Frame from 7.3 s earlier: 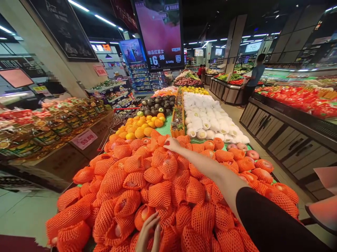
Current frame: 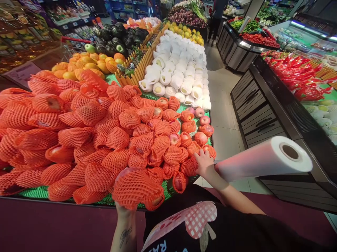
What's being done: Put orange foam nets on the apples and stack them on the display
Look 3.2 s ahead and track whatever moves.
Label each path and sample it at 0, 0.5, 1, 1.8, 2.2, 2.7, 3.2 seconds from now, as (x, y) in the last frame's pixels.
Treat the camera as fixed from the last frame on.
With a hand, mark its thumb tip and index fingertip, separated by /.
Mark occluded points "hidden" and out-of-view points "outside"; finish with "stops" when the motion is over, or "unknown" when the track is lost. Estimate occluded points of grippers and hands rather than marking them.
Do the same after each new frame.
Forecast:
orange foam net: hidden hidden (127, 192) (186, 209) (193, 222) (194, 209) (185, 198)
red apple: hidden hidden (113, 189) (172, 184) (174, 194) (186, 203) (181, 197)

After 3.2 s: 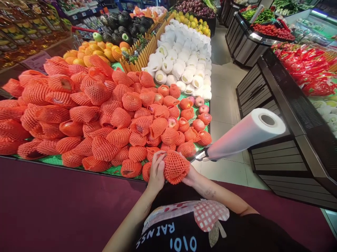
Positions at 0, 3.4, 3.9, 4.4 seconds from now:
orange foam net: hidden hidden (104, 60) (134, 128)
right hand: (176, 154)/(171, 160) (185, 126)/(197, 119) (176, 124)/(185, 118) (142, 158)/(144, 147)

